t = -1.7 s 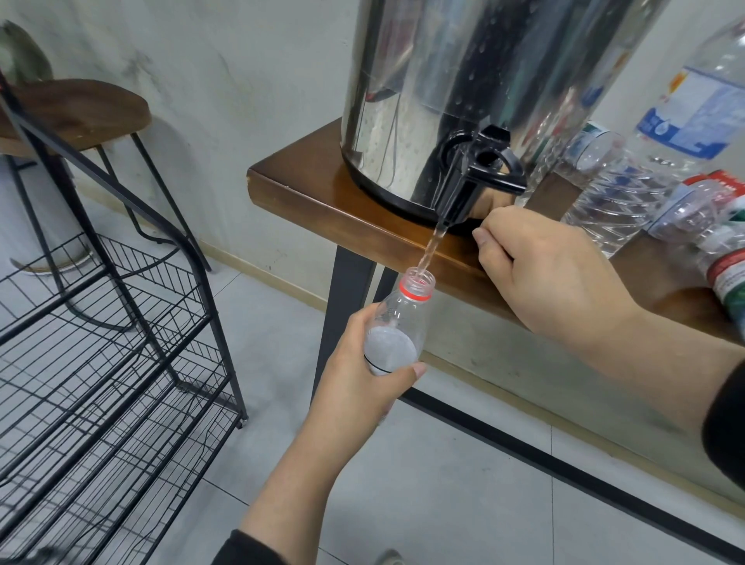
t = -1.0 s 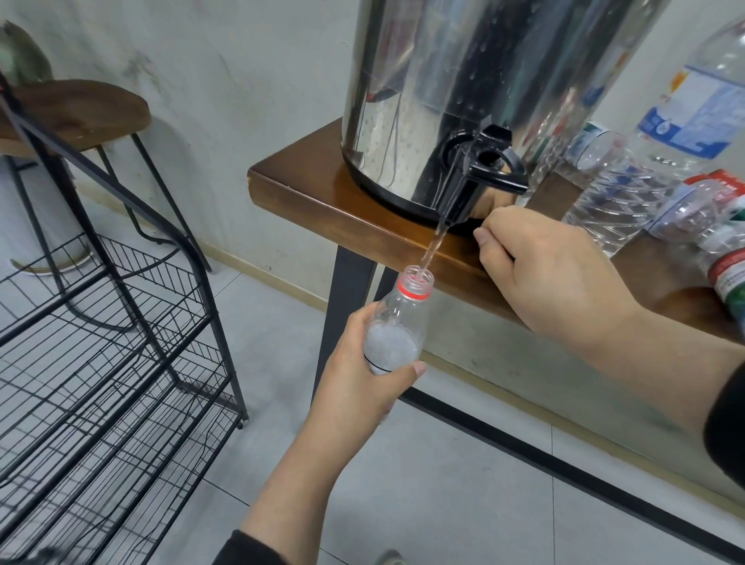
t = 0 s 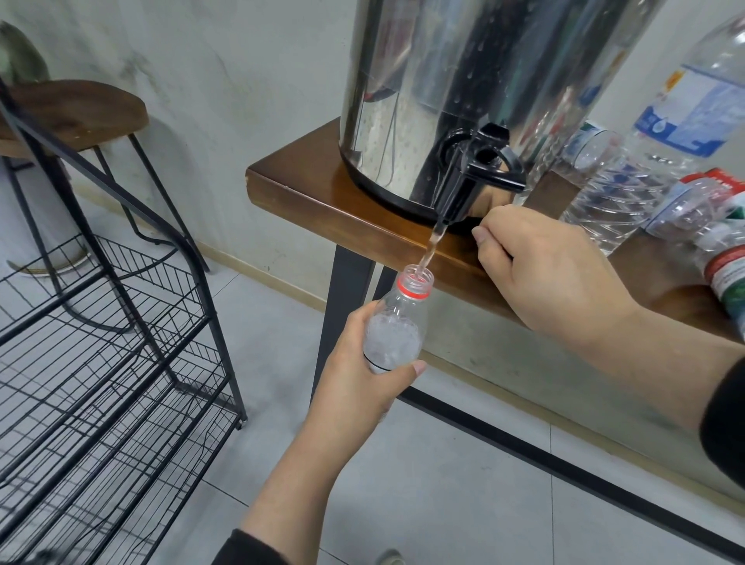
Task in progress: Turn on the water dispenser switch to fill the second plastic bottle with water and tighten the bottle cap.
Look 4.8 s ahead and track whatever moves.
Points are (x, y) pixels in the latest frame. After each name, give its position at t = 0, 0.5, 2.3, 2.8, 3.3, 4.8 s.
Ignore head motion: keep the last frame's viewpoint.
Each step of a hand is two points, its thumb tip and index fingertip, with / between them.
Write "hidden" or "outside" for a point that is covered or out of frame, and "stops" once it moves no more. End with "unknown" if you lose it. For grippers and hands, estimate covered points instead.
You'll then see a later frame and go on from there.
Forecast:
right hand: (479, 230)/(495, 256) (479, 229)/(496, 257) (462, 189)/(459, 144) unknown

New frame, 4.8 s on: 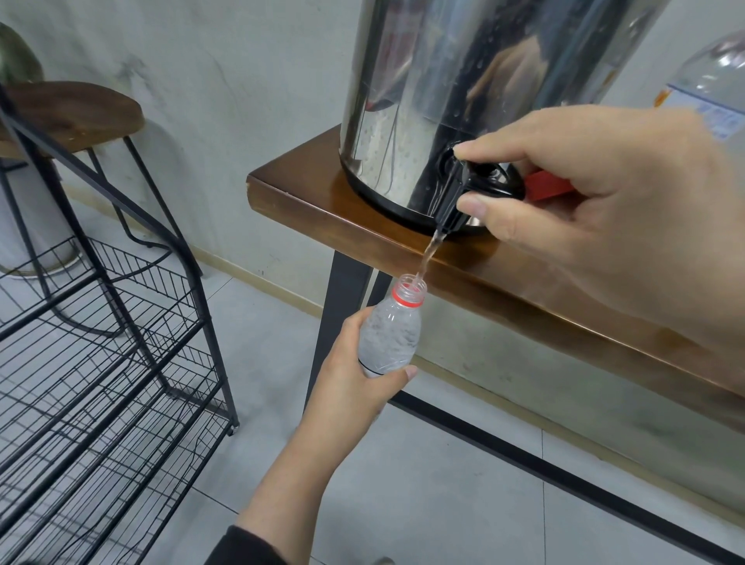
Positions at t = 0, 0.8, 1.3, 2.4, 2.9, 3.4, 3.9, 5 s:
clear plastic bottle with red label: (388, 346) (389, 345) (411, 365) hidden hidden hidden hidden (651, 161)
red bottle cap: (547, 185) (565, 226) (578, 255) hidden hidden hidden hidden (711, 7)
black dispenser tap lever: (496, 179) (507, 103) (520, 108) stops
left hand: (415, 370)/(384, 310) (415, 370)/(387, 309) (442, 402)/(418, 329) unknown
right hand: (472, 187)/(464, 148) (537, 49)/(517, 118) (551, 261)/(524, 232) unknown

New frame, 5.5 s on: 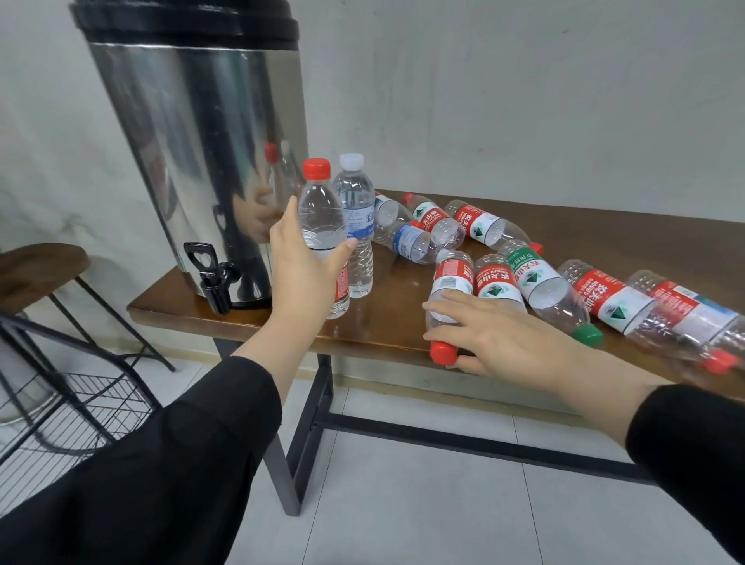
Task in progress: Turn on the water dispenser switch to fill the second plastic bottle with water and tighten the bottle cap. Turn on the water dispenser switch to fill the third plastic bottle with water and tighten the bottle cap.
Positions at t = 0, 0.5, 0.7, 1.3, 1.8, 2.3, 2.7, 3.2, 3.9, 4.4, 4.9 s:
clear plastic bottle with red label: (451, 291) hidden hidden hidden outside (17, 414) (19, 410) (76, 390) (108, 387) (121, 389) (122, 385)
red bottle cap: (443, 352) (433, 218) (372, 224) (55, 382) (223, 220) (247, 254) (263, 277) (280, 301) hidden hidden hidden
black dispenser tap lever: (201, 259) (201, 259) (201, 259) (201, 259) (201, 259) (208, 261) (200, 293) stops
left hand: (351, 238)/(295, 195) (417, 310)/(380, 222) (387, 326)/(334, 240) (90, 534)/(160, 434) (222, 394)/(199, 360) (246, 373)/(224, 337) (247, 370)/(229, 335) (260, 374)/(231, 340) (258, 383)/(230, 348) stops
right hand: (448, 362)/(425, 336) (411, 239)/(422, 224) (337, 228)/(370, 252) (68, 372)/(22, 390) (181, 223)/(211, 232) (180, 266)/(217, 271) (178, 321)/(181, 255) (259, 298)/(265, 304) (263, 315)/(275, 325) (265, 311)/(278, 326) (267, 313)/(281, 327)

